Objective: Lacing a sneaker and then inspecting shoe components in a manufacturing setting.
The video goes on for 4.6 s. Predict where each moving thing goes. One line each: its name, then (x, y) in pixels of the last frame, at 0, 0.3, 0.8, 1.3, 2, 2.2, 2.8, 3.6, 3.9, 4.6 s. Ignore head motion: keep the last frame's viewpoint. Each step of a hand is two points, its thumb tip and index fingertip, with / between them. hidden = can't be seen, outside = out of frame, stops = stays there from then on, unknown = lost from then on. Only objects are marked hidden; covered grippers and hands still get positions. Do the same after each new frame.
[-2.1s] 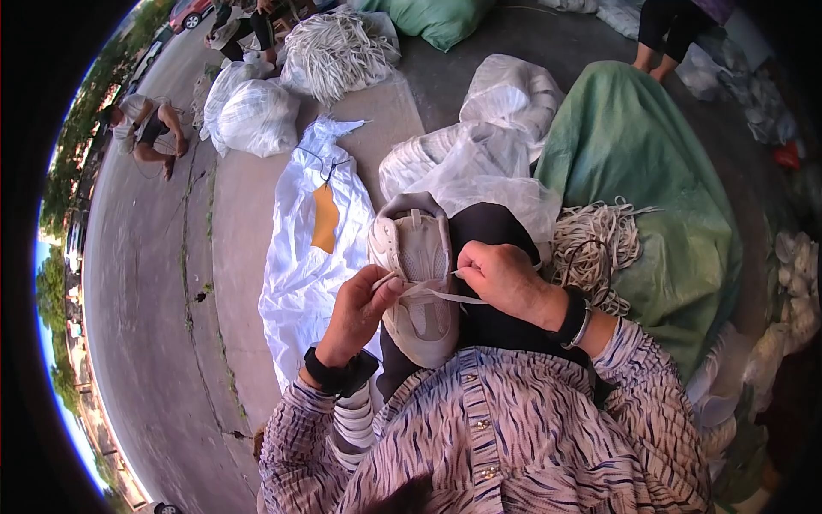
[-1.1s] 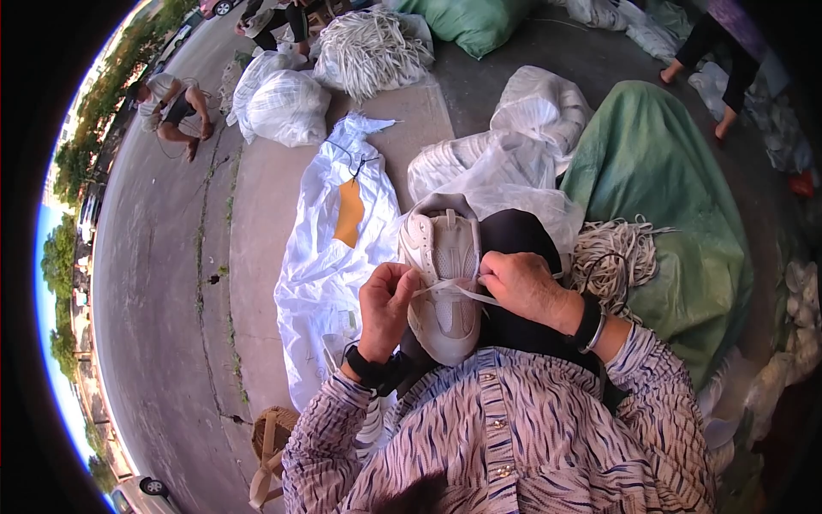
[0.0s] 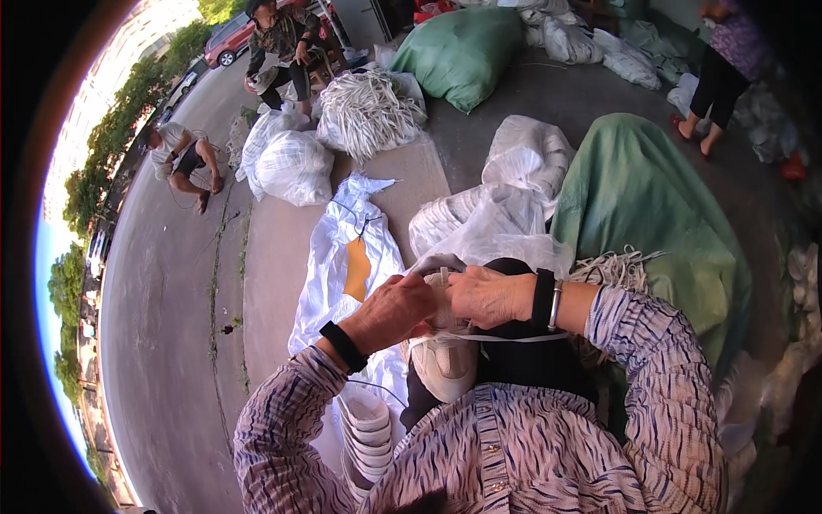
beige sneaker: (442, 334) (436, 346) (445, 336) (447, 331) (450, 336) (456, 347) (440, 322) (443, 325) (442, 327) (436, 330)
flat white shoelace: (450, 337) (443, 347) (448, 336) (445, 333) (454, 329) (452, 330) (439, 318) (448, 317) (446, 313) (441, 322)
left hand: (427, 326)/(437, 315) (434, 329)/(439, 320) (453, 298)/(447, 295) (424, 273)/(432, 284) (448, 306)/(455, 291) (467, 332)/(470, 306) (262, 292)/(264, 278) (434, 324)/(434, 320) (432, 319)/(421, 308) (396, 313)/(391, 312)
right hand: (478, 318)/(470, 313) (462, 328)/(459, 324) (464, 312)/(466, 309) (460, 277)/(458, 290) (455, 276)/(455, 298) (433, 275)/(436, 294) (653, 221)/(646, 223) (539, 260)/(534, 268) (562, 246)/(555, 248) (489, 332)/(491, 335)

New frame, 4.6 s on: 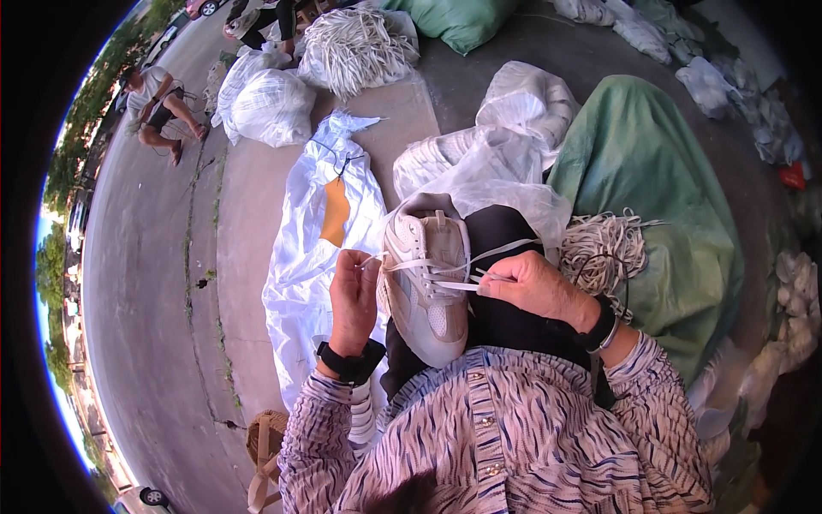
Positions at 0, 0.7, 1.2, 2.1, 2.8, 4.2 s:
flat white shoelace: (432, 274) (440, 272) (437, 264) (451, 270) (430, 278) (434, 284)
left hand: (379, 262)/(374, 261) (380, 248)/(377, 240) (270, 220)/(276, 217) (440, 270)/(430, 263) (387, 271)/(399, 280) (405, 277)/(415, 260)
right hand: (487, 288)/(488, 291) (512, 286)/(508, 280) (490, 275)/(491, 268) (482, 248)/(483, 242) (467, 259)/(471, 256) (457, 258)/(457, 254)

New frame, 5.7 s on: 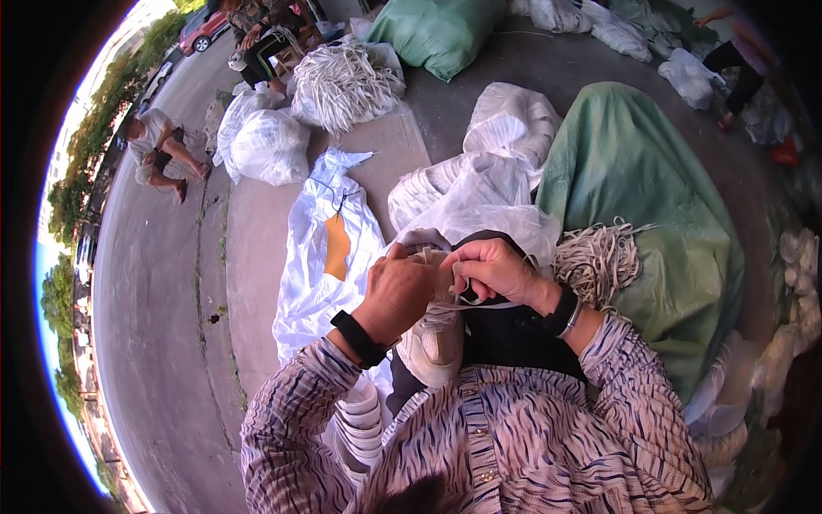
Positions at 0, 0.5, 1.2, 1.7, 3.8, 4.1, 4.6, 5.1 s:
beige sneaker: (433, 317) (439, 318) (436, 331) (429, 307) (423, 313) stops
flat white shoelace: (444, 306) (445, 309) (465, 304) (475, 300) (426, 307) stops
left hand: (416, 291)/(428, 281) (420, 292)/(429, 280) (438, 298)/(436, 286) (459, 312)/(462, 306) (392, 284)/(413, 293) (251, 280)/(260, 269) (309, 303)/(319, 299) (404, 313)/(407, 306)
right hand: (459, 265)/(448, 270) (455, 260)/(451, 260) (461, 257)/(454, 261) (456, 257)/(454, 255) (453, 295)/(460, 290) (519, 266)/(505, 278) (651, 209)/(638, 200) (456, 323)/(452, 314)

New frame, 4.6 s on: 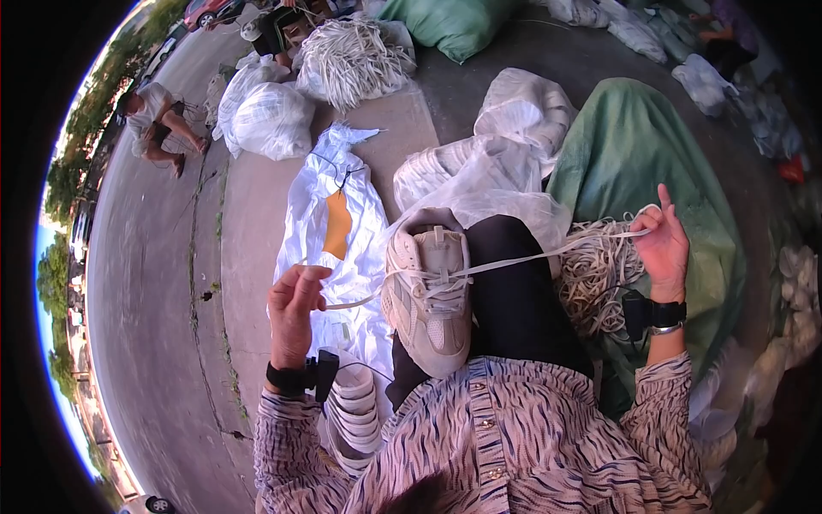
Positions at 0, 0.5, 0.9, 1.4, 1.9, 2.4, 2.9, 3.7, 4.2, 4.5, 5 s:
left hand: (311, 282)/(321, 278) (413, 296)/(419, 289) (419, 277)/(413, 272) (406, 294)/(394, 282) (396, 273)/(398, 266) (345, 245)/(354, 235) (341, 293)/(344, 289) (361, 276)/(365, 268) (397, 296)/(402, 302) (391, 290)/(396, 293) (395, 287)/(402, 295)
right hand: (670, 208)/(658, 197) (468, 309)/(465, 300) (482, 271)/(480, 258) (503, 270)/(506, 259) (477, 283)/(473, 280) (479, 300)/(480, 298) (668, 253)/(662, 245) (472, 269)/(473, 271) (469, 266)/(472, 265) stops

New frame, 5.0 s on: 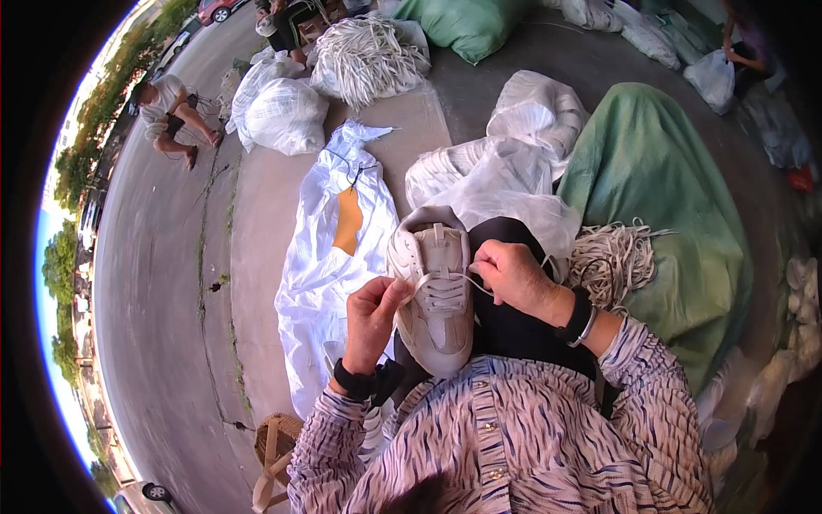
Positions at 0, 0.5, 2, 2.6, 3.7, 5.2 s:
beige sneaker: (433, 292) (439, 293) (439, 302) (450, 300) (439, 299) (468, 309)
flat white shoelace: (441, 283) (444, 283) (446, 291) (477, 278) (442, 291) (551, 267)
left hand: (403, 282)/(409, 291) (414, 273)/(402, 280) (416, 285)/(420, 268) (460, 284)/(466, 275) (410, 279)/(413, 258) (509, 262)/(516, 254)
right hand: (472, 261)/(477, 262) (475, 266)/(480, 275) (470, 274)/(472, 269) (481, 203)/(480, 212) (435, 257)/(431, 250) unknown

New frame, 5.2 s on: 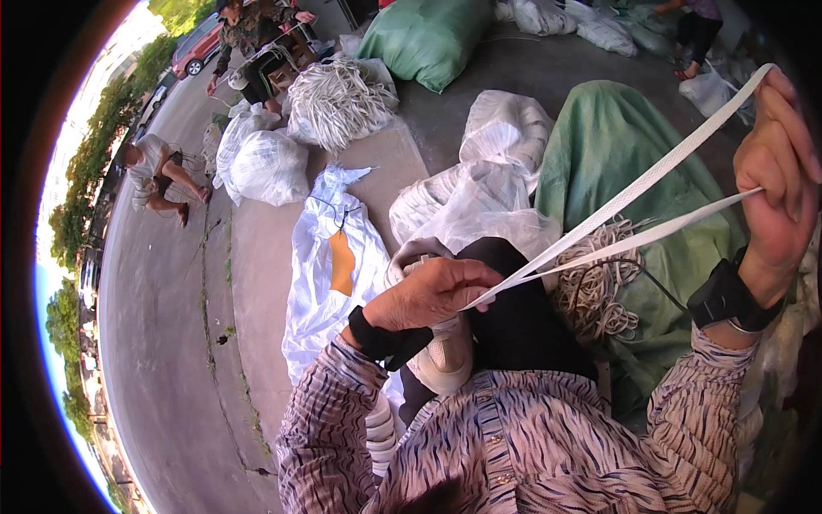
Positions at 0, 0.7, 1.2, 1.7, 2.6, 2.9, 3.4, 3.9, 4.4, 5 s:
beige sneaker: (438, 332) (430, 314) (427, 316) (428, 318) (428, 319) (428, 320) (428, 319) (438, 323) (434, 322) (432, 325)
flat white shoelace: (507, 283) (435, 298) (431, 305) (434, 307) (435, 306) (436, 306) (435, 310) (446, 318) (438, 311) (436, 306)
left hand: (481, 283)/(488, 274) (217, 316)/(224, 306) (344, 294)/(354, 293) (396, 304)/(397, 311) (403, 297)/(403, 303) (404, 297)/(395, 302) (400, 299)/(408, 275) (416, 306)/(429, 290) (400, 264)/(403, 269) (415, 274)/(423, 255)

